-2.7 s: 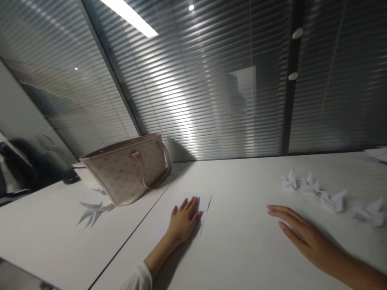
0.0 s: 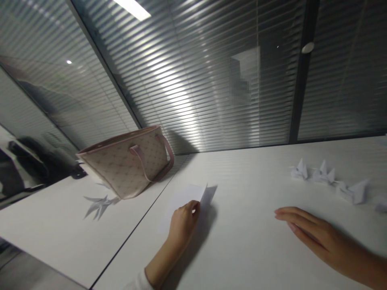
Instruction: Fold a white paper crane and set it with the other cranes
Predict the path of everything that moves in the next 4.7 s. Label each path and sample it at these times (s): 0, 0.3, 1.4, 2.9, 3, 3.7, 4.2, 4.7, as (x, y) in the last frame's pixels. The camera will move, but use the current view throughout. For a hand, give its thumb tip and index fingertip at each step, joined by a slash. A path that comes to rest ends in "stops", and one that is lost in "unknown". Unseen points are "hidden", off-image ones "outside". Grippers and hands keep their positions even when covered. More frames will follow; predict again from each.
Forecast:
white square paper sheet: hidden (187, 199) (281, 221) (281, 223) (281, 223) (281, 223) (281, 226) (278, 220)
right hand: (290, 230)/(276, 220) (288, 227)/(274, 219) (291, 215)/(278, 206) unknown

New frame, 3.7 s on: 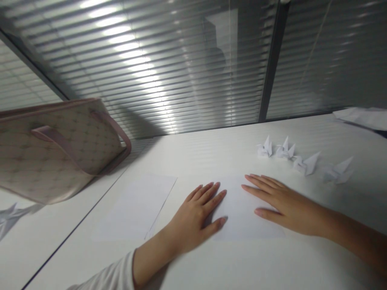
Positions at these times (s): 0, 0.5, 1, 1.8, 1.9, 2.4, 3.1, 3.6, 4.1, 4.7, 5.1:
white square paper sheet: (244, 207) (244, 210) (242, 205) (239, 199) (237, 195) (243, 220) (242, 197) (247, 188) (256, 212) (269, 243) (265, 240)
left hand: (225, 223)/(227, 193) (229, 240)/(225, 195) (217, 209)/(219, 203) (215, 213)/(216, 180) (215, 205)/(207, 174) (220, 206)/(217, 186) (216, 203)/(215, 185) (209, 209)/(219, 202) (231, 247)/(238, 205) (243, 283)/(262, 260) (244, 275)/(261, 242)
right hand: (256, 215)/(242, 189) (263, 230)/(244, 192) (259, 208)/(248, 196) (259, 216)/(245, 191) (258, 212)/(246, 187) (257, 221)/(245, 184) (261, 197)/(251, 179) (268, 195)/(264, 169) (258, 197)/(274, 210) (263, 216)/(272, 224) (261, 209)/(268, 219)

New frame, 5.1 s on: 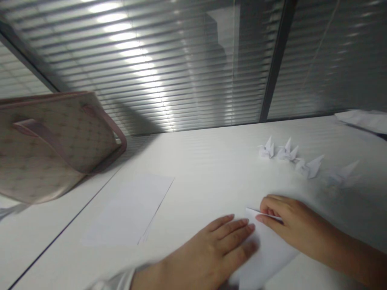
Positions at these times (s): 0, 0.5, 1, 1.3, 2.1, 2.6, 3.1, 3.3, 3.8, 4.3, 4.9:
white square paper sheet: (266, 247) (265, 243) (265, 242) (264, 242) (264, 242) (263, 242) (263, 242) (263, 242) (264, 242) (267, 247) (270, 255)
left hand: (244, 288)/(263, 250) outside/(262, 247) outside/(259, 246) outside/(260, 244) outside/(258, 245) outside/(260, 246) outside/(259, 246) outside/(260, 246) outside/(259, 245) outside/(263, 251) outside/(267, 259)
right hand: (262, 213)/(269, 224) (262, 211)/(265, 222) (261, 208)/(264, 220) (262, 208)/(262, 219) (260, 208)/(262, 219) (258, 208)/(264, 220) (258, 207)/(262, 218) (258, 208)/(262, 219) (259, 208)/(263, 219) (263, 213)/(258, 210) (265, 226)/(257, 221)

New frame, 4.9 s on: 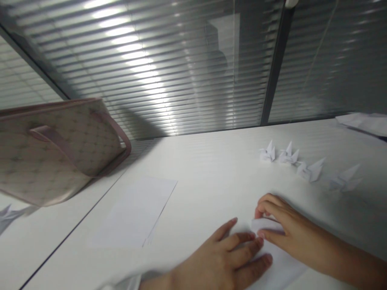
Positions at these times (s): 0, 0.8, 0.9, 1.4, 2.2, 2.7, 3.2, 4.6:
white square paper sheet: (273, 259) (268, 272) (268, 271) (270, 272) (269, 272) (269, 271) (269, 272) (258, 242)
left hand: outside/(270, 262) (267, 241)/(250, 256) (266, 244)/(249, 257) (267, 244)/(249, 256) (264, 240)/(252, 259) (262, 236)/(243, 260) (265, 242)/(254, 267) (238, 224)/(251, 235)
right hand: (268, 229)/(260, 224) (261, 230)/(255, 230) (259, 230)/(256, 236) (259, 233)/(253, 235) (259, 232)/(252, 233) (259, 231)/(251, 231) (258, 236)/(251, 240) (266, 214)/(253, 203)

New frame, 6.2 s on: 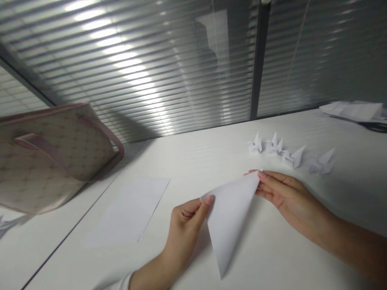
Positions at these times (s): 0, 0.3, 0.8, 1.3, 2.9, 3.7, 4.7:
white square paper sheet: (230, 213) (231, 213) (231, 212) (231, 213) (230, 219) (229, 219) (234, 221)
left hand: (213, 200)/(212, 222) (214, 200)/(208, 225) (213, 203)/(212, 224) (212, 204)/(213, 222) (214, 197)/(215, 222) (213, 197)/(215, 220) (215, 197)/(220, 218)
right hand: (260, 173)/(251, 174) (261, 172)/(252, 173) (262, 170)/(254, 173) (263, 168)/(253, 170) (249, 184)/(249, 199) (247, 192)/(242, 204) (242, 205)/(238, 222)

